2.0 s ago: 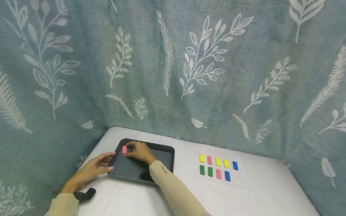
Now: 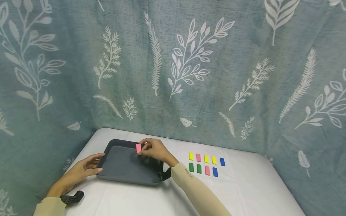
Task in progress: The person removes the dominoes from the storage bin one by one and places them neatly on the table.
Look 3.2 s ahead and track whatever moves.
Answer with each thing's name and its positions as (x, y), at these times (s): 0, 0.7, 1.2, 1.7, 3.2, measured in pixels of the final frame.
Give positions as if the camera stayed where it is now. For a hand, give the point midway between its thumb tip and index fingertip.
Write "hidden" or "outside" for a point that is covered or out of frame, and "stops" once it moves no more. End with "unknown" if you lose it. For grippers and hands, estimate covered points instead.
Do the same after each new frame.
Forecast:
pink domino: (138, 148) (155, 149) (167, 151) (180, 155) (223, 172)
right hand: (144, 147) (160, 149) (172, 150) (185, 154) (226, 169)

